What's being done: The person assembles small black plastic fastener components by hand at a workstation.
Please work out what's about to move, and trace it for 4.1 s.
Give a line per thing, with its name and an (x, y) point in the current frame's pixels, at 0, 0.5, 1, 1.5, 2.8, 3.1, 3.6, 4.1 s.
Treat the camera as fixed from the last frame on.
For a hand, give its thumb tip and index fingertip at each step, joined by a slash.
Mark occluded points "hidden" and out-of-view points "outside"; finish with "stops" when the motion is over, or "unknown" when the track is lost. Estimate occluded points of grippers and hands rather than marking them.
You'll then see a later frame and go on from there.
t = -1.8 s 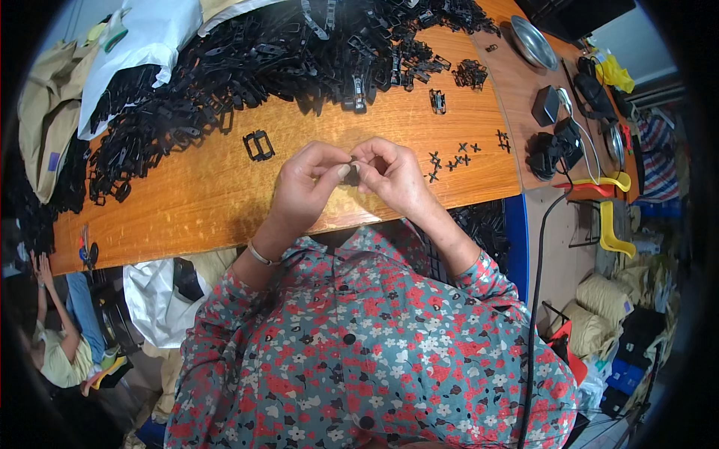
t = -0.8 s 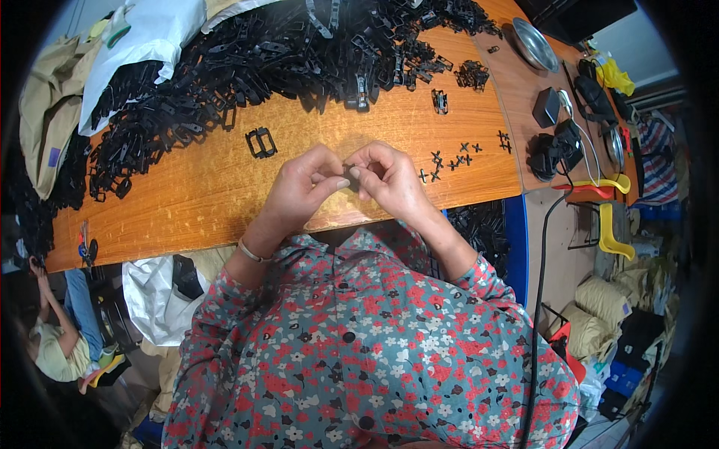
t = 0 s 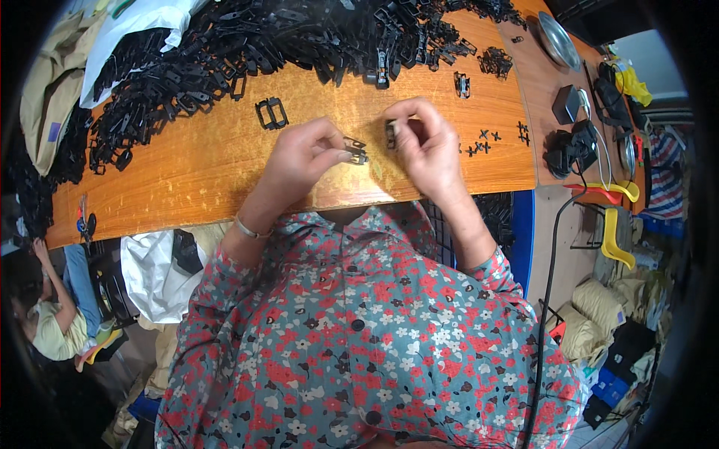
black plastic inner clip: (391, 135) (399, 115) stops
black plastic inner clip: (354, 145) (354, 131) (378, 126) (364, 144) (354, 150) stops
left hand: (343, 157)/(338, 151) (343, 145)/(340, 141) stops
right hand: (392, 126)/(388, 118) (392, 132)/(388, 131) (377, 130)/(370, 137) (366, 152)/(380, 152) (366, 147)/(371, 144) (363, 149)/(367, 143) stops

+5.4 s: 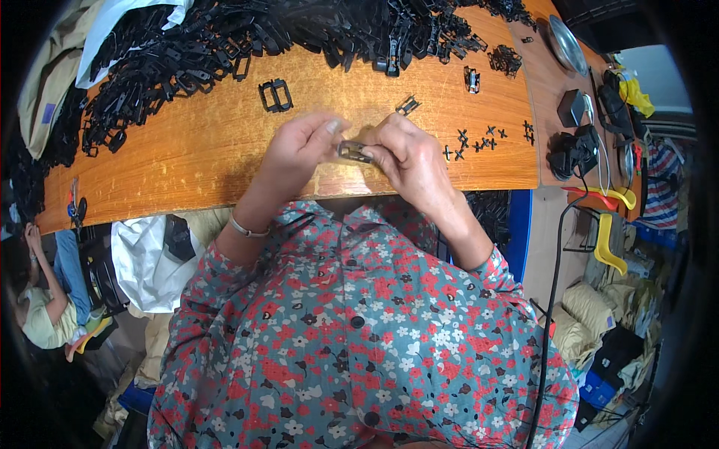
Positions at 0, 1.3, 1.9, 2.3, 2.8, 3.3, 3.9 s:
black plastic buckle frame: (356, 152) (356, 138) (365, 142) (355, 136) (355, 152) (385, 143) (372, 162)
left hand: (338, 126)/(344, 132) (352, 148)/(356, 122) (361, 155)/(366, 126) (350, 145)/(356, 118) (341, 138)/(364, 119) (352, 125)/(362, 110) (329, 75)/(337, 67)
right hand: (371, 151)/(369, 144) (367, 144)/(375, 141) (369, 144)/(382, 140) (365, 138)/(374, 132) (368, 149)/(352, 143) (395, 142)/(380, 132) (382, 151)/(365, 149)

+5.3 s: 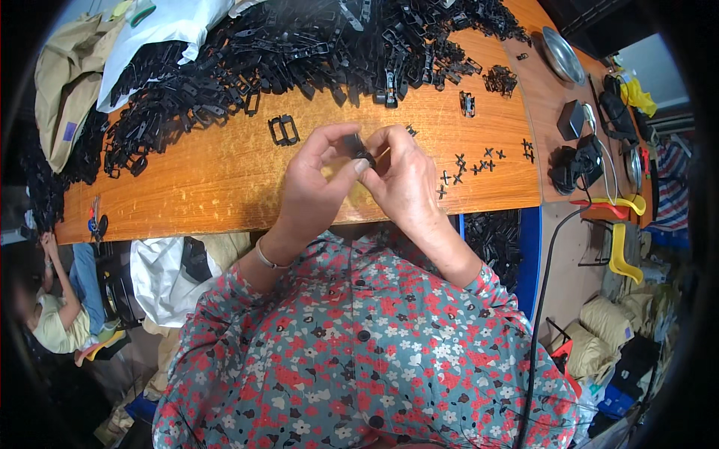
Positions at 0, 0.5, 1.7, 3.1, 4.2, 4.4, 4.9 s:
black plastic inner clip: (410, 131) (410, 131) (410, 131) (401, 135) (373, 161) stops
black plastic buckle frame: (366, 161) (366, 169) (328, 202) hidden hidden hidden hidden
black plastic lever piece: (353, 146) (343, 152) (320, 196) hidden hidden hidden hidden
black plastic buckle frame: (289, 130) (289, 130) (289, 130) (289, 130) (292, 139) (291, 140) (286, 145)
black plastic buckle frame: (277, 131) (277, 131) (277, 131) (277, 131) hidden hidden (284, 157)
left hand: (360, 166)/(358, 131) (347, 166)/(345, 139) (312, 140)/(330, 143) (195, 254)/(194, 252) (285, 150)/(283, 147) (285, 153)/(282, 150) (280, 149)/(283, 133)
right hand: (356, 168)/(376, 148) (341, 170)/(346, 154) (327, 218)/(327, 217) (407, 133)/(408, 128) (385, 162)/(388, 155) stops

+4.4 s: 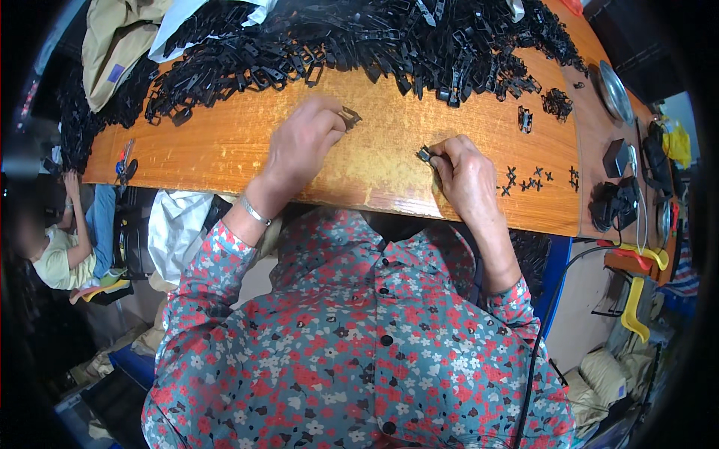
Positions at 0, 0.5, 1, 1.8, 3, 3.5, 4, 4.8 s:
black plastic inner clip: (426, 154) (425, 154) (426, 153) (400, 145) (421, 142) hidden hidden hidden
black plastic buckle frame: (349, 117) (342, 120) (341, 108) (383, 136) (406, 139) (410, 158) (445, 162) (448, 178)
left hand: (338, 131)/(336, 127) (334, 126)/(339, 110) (344, 120)/(335, 110) (377, 140)/(379, 131) (405, 155)/(410, 126) (417, 171)/(423, 144) (422, 152)/(440, 147) (448, 109)/(453, 104)
right hand: (436, 160)/(440, 153) (436, 160)/(441, 154) (437, 159)/(442, 153) (406, 147)/(414, 138) (421, 150)/(430, 148) (417, 166)/(428, 157) (436, 164)/(431, 165) (433, 180)/(424, 182)

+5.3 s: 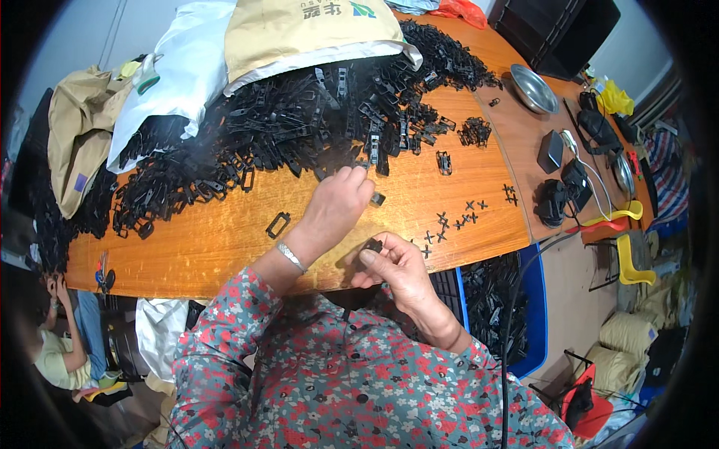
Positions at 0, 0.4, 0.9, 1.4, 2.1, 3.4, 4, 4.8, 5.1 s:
black plastic buckle frame: (372, 248) (376, 238) (365, 223) (364, 223) (366, 230) (321, 276) (255, 317) hidden hidden
black plastic buckle frame: (277, 226) (277, 226) (277, 226) (277, 226) (277, 226) (277, 226) (277, 226) (288, 220) (292, 231)
black plastic lever piece: hidden (353, 185) (345, 211) (348, 213) (350, 224) (311, 271) (248, 315) hidden hidden
black plastic lever piece: (376, 199) (362, 180) stops
left hand: (362, 199)/(368, 190) (353, 203)/(349, 181) (342, 225)/(347, 205) (349, 233)/(354, 213) (356, 238)/(352, 211) (286, 214)/(314, 217) (215, 284)/(230, 274) (289, 231)/(283, 214) (298, 236)/(291, 225)
right hand: (363, 253)/(359, 252) (371, 247)/(368, 238) (360, 238)/(361, 222) (358, 241)/(366, 223) (363, 244)/(370, 224) (313, 282)/(308, 280) (258, 324)/(260, 325) (337, 274)/(332, 267) (432, 194)/(435, 190)

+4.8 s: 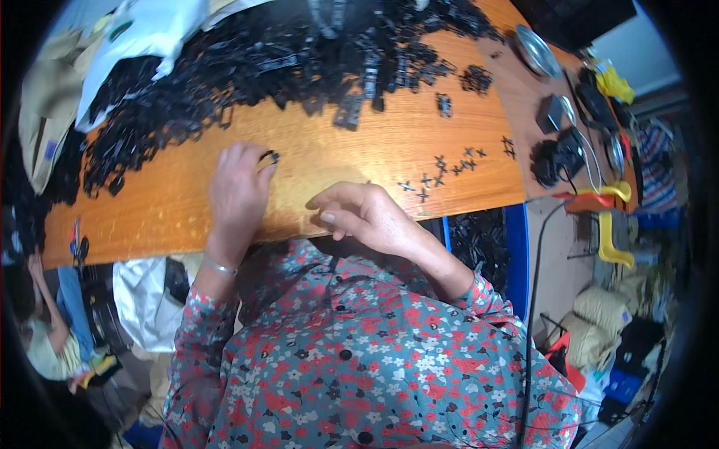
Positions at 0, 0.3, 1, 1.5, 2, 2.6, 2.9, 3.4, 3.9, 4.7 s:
black plastic buckle frame: (270, 156) (274, 169) (288, 169) (327, 156) (334, 162) (344, 167) (346, 167) (364, 179) (365, 201) (358, 189)
black plastic inner clip: (447, 106) (447, 106) (445, 110) (346, 150) (343, 157) hidden hidden hidden hidden hidden
black plastic lever piece: (343, 111) (343, 111) (343, 111) (343, 111) (343, 111) (343, 111) (343, 111) (343, 111) (345, 112) (337, 151)
left hand: (271, 169)/(264, 150) (280, 175)/(273, 163) (288, 168)/(294, 172) (314, 150)/(332, 136) (322, 158)/(331, 136) (345, 173)/(349, 151) (337, 176)/(346, 160) (335, 136)/(349, 118) (334, 126)/(351, 118) (333, 158)/(335, 143)
right hand: (324, 216)/(318, 209) (429, 134)/(431, 131) (450, 114)/(454, 119) (349, 164)/(355, 167) (345, 169)/(352, 175) (344, 173)/(356, 170) (344, 178)/(347, 168) (367, 173)/(357, 172) (355, 207)/(348, 199) (350, 199)/(347, 191)

